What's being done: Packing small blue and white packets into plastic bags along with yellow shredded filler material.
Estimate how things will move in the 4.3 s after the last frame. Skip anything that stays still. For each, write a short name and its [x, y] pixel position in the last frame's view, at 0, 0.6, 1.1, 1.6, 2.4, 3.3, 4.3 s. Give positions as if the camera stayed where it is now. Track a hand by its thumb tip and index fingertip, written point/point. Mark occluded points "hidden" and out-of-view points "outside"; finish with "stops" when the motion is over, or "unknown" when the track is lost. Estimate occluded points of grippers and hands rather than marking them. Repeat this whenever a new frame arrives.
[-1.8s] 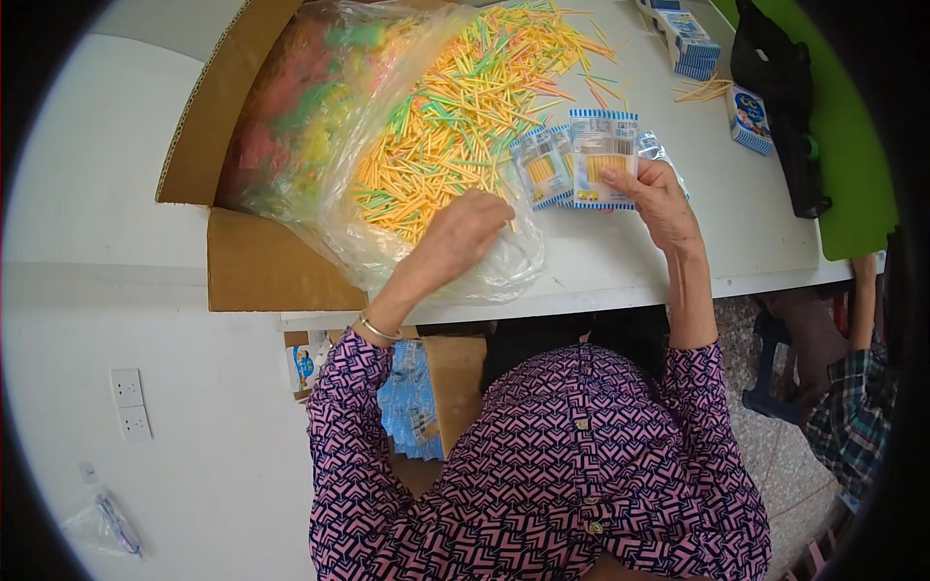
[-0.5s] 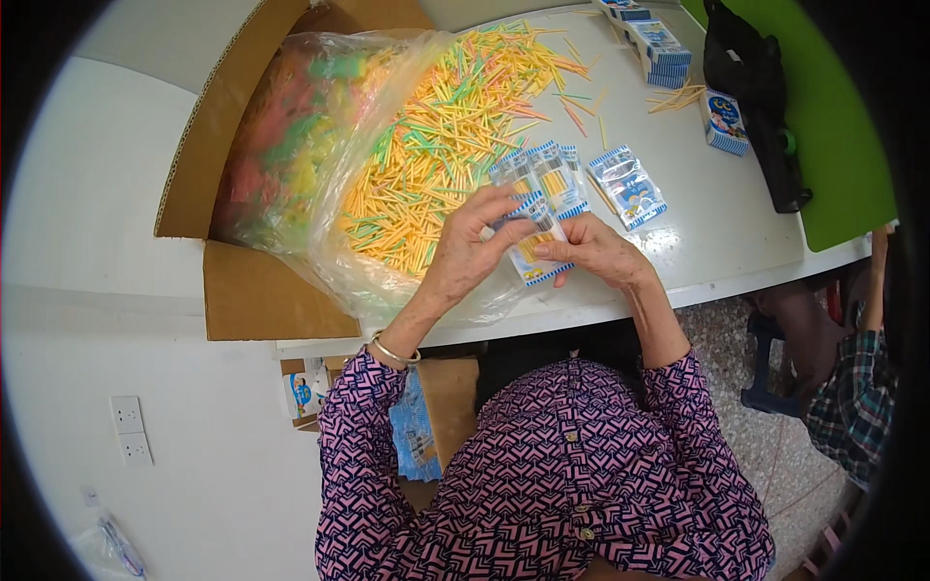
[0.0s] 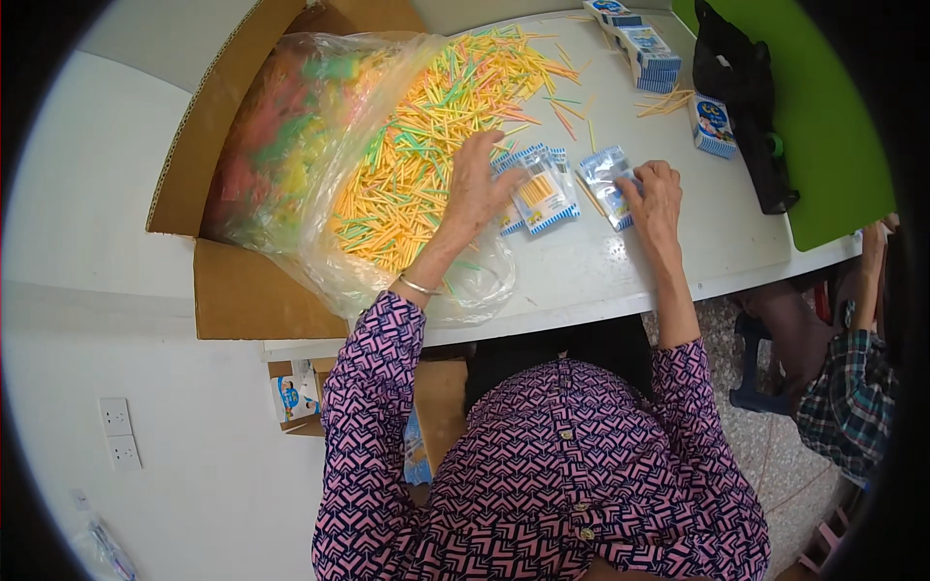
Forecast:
blue and white packet: [610, 187] [527, 230] [488, 272] [475, 296] [488, 250] [452, 196] [496, 261]
bunch of yellow sticks: hidden hidden hidden hidden [378, 196] [429, 221] [435, 204]
left hand: [523, 170]/[504, 136] [536, 220]/[533, 204] [492, 253]/[488, 248] [382, 244]/[380, 229] [386, 200]/[389, 199] [421, 196]/[438, 195] [442, 191]/[478, 190]
right hand: [625, 181]/[639, 172] [561, 222]/[563, 211] [517, 258]/[520, 258] [499, 283]/[506, 279] [504, 244]/[503, 255] [485, 187]/[474, 183] [509, 245]/[508, 258]

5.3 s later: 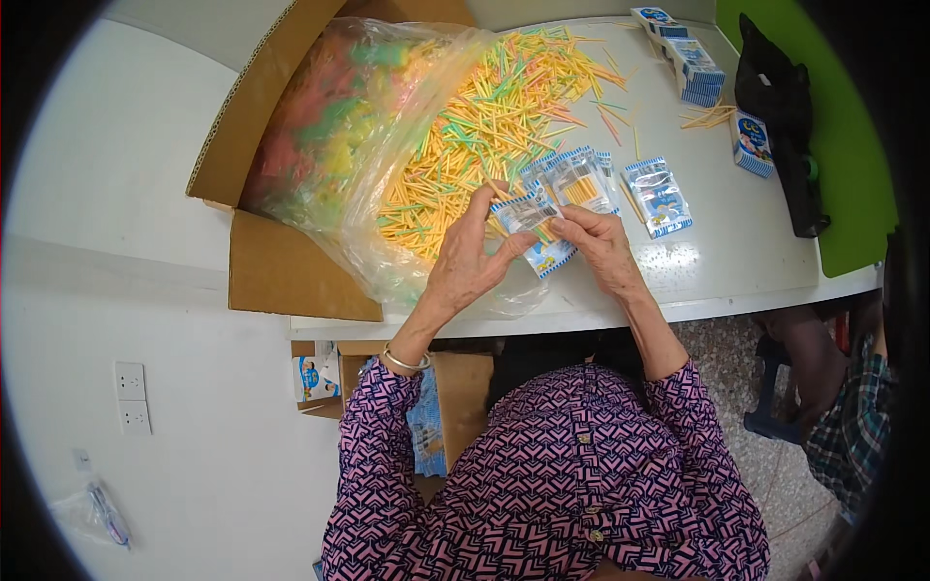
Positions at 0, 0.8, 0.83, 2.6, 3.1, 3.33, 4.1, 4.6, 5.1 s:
blue and white packet: [533, 231] [549, 236] [548, 237] [554, 184] stops
blue and white packet: [657, 196] [657, 196] [657, 196] [615, 200] [553, 264] [546, 266] [554, 251] [560, 215] [543, 233]
bunch of yellow sticks: [529, 224] [546, 242] [545, 242] [559, 187] stops
bunch of yellow sticks: hidden hidden hidden hidden hidden hidden hidden [417, 172] [443, 185]
left hand: [531, 235]/[504, 184] [546, 219]/[543, 186] [547, 219]/[545, 184] [573, 196]/[558, 160] [532, 242]/[532, 233] [522, 241]/[520, 238] [399, 191]/[398, 185] [423, 182]/[418, 178] [453, 172]/[463, 178]
right hand: [556, 226]/[543, 218] [553, 243]/[543, 240] [553, 243]/[543, 240] [644, 195]/[652, 190] [567, 253]/[569, 245] [559, 256]/[560, 249] [575, 249]/[577, 248] [579, 217]/[572, 225] [562, 230]/[558, 238]

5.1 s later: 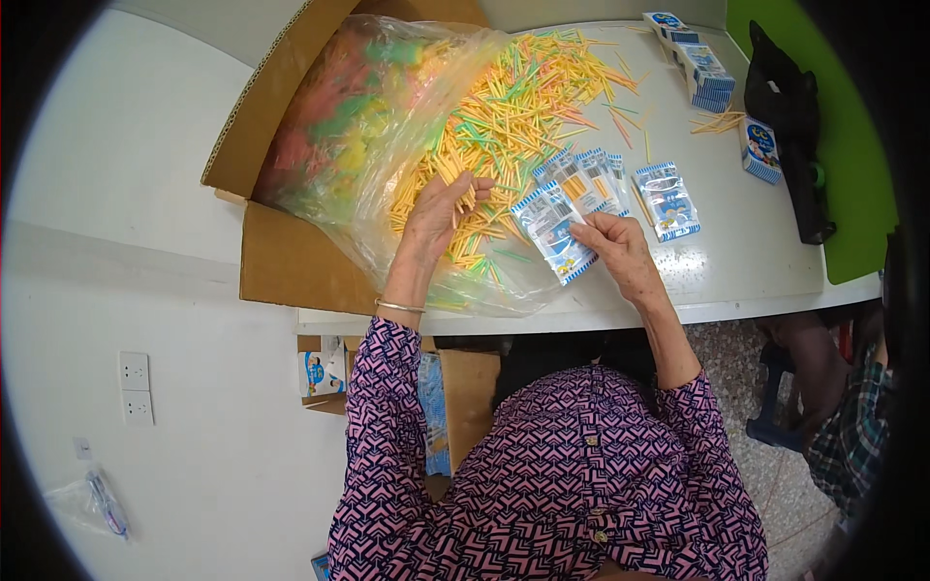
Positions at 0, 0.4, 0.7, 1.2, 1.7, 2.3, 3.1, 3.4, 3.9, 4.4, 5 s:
blue and white packet: [555, 232] [552, 239] [551, 248] [553, 257] [556, 271] [559, 282] [527, 247] [482, 212] [513, 217] [544, 224] [558, 190]
bunch of yellow sticks: [456, 183] [458, 182] [475, 177] [504, 194] [498, 211] [509, 228] [486, 210] [475, 205] [515, 223] [546, 235] [562, 195]
left hand: [466, 170]/[476, 177] [463, 169]/[475, 174] [481, 162]/[500, 175] [512, 182]/[543, 191] [507, 195]/[532, 206] [522, 216]/[549, 219] [487, 203]/[519, 199] [431, 173]/[454, 163] [507, 196]/[501, 167] [541, 218]/[534, 190] [557, 186]/[545, 164]
right hand: [574, 230]/[569, 238] [570, 236]/[568, 248] [571, 240]/[566, 254] [573, 252]/[565, 253] [578, 262]/[574, 274] [580, 274]/[574, 280] [546, 238]/[541, 244] [505, 209]/[504, 207] [523, 226]/[515, 221] [553, 236]/[544, 234] [612, 182]/[625, 187]

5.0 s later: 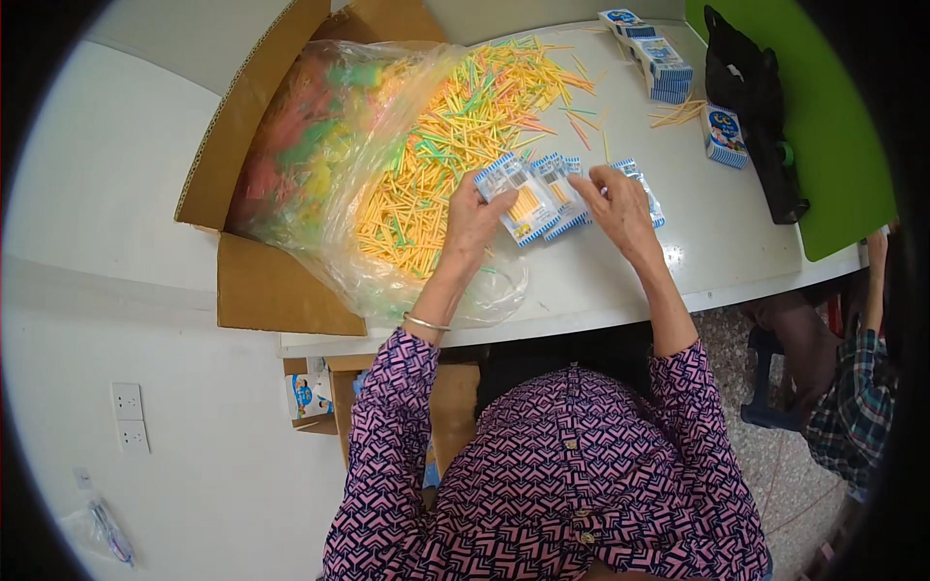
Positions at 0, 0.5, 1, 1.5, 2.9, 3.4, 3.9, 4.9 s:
blue and white packet: [641, 190] [641, 190] [641, 190] [641, 190] [641, 190] [641, 190] [641, 190] [597, 250]
stack of blue and white packets with sticks: [558, 195] [537, 199] [541, 196] [558, 204] [368, 450] [426, 451] [418, 472] hidden
left hand: [515, 195]/[503, 174] [528, 202]/[505, 182] [531, 199]/[508, 177] [561, 216]/[552, 183] [384, 450]/[356, 443] [431, 441]/[416, 449] [438, 441]/[413, 445] [576, 235]/[567, 216]
right hand: [569, 186]/[584, 189] [533, 197]/[571, 179] [540, 199]/[572, 172] [565, 213]/[584, 165] [601, 215]/[593, 181] [597, 217]/[593, 187] [613, 191]/[623, 165] [603, 237]/[607, 216]

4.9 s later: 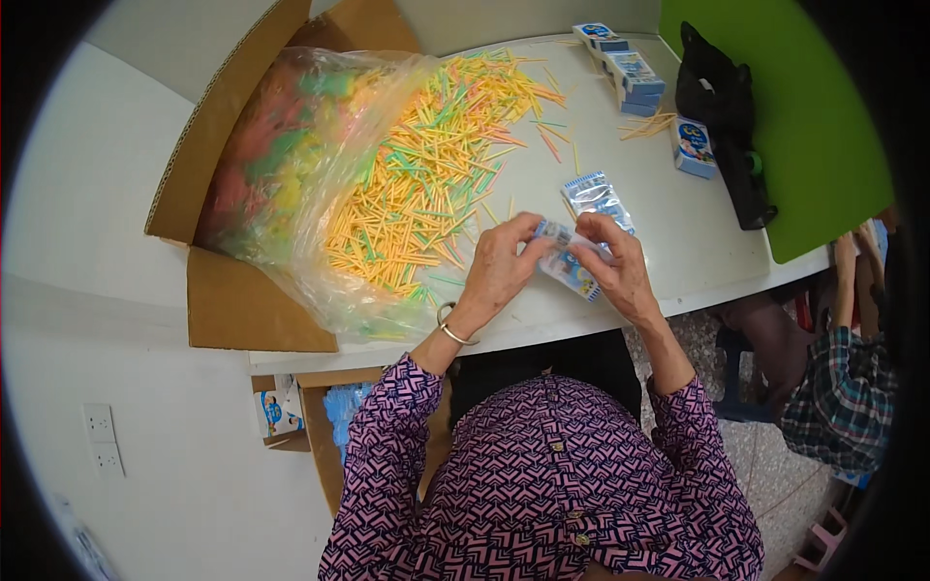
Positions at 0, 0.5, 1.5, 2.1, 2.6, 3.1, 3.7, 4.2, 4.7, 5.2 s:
blue and white packet: [570, 260] [538, 277] [525, 264] [526, 261] [525, 259] [517, 201] [417, 187] [500, 182] [517, 244] [520, 252]
bunch of yellow and green sticks: hidden hidden hidden hidden hidden [405, 158] [449, 247] [445, 234] [433, 193] [471, 205]
left hand: [550, 246]/[541, 227] [514, 247]/[513, 241] [438, 203]/[432, 193] [485, 189]/[460, 172] [455, 168]/[447, 163] [417, 177]/[420, 179] [450, 222]/[464, 225] [440, 209]/[453, 215] [438, 176]/[458, 186] [491, 205]/[511, 212]
right hand: [577, 248]/[581, 227] [541, 262]/[544, 260] [538, 250]/[536, 255] [539, 249]/[539, 255] [537, 248]/[539, 256] [527, 192]/[522, 203] [420, 175]/[423, 188] [502, 168]/[500, 179] [523, 233]/[516, 243] [524, 245]/[514, 252]

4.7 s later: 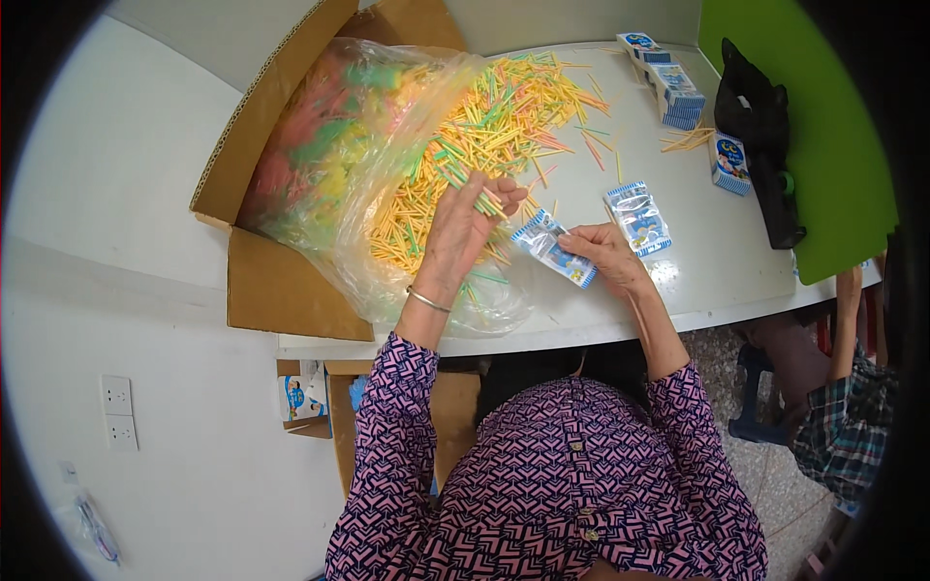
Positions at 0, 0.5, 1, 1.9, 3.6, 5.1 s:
blue and white packet: [555, 248] [559, 256] [548, 255] [570, 246] [584, 224] [584, 224]
blue and white packet: [638, 219] [638, 219] [638, 219] [638, 219] [561, 280] [496, 363]
bunch of yellow and green sticks: [478, 193] [515, 208] [544, 261] [570, 252] [588, 227] [588, 227]
left hand: [484, 177]/[503, 188] [535, 209]/[553, 217] [545, 244]/[542, 218] [565, 236]/[564, 208] [542, 254]/[543, 247] [424, 311]/[418, 280]
right hand: [563, 238]/[555, 247] [563, 249]/[552, 256] [559, 250]/[548, 246] [578, 254]/[570, 251] [568, 261]/[569, 262] [500, 355]/[502, 348]

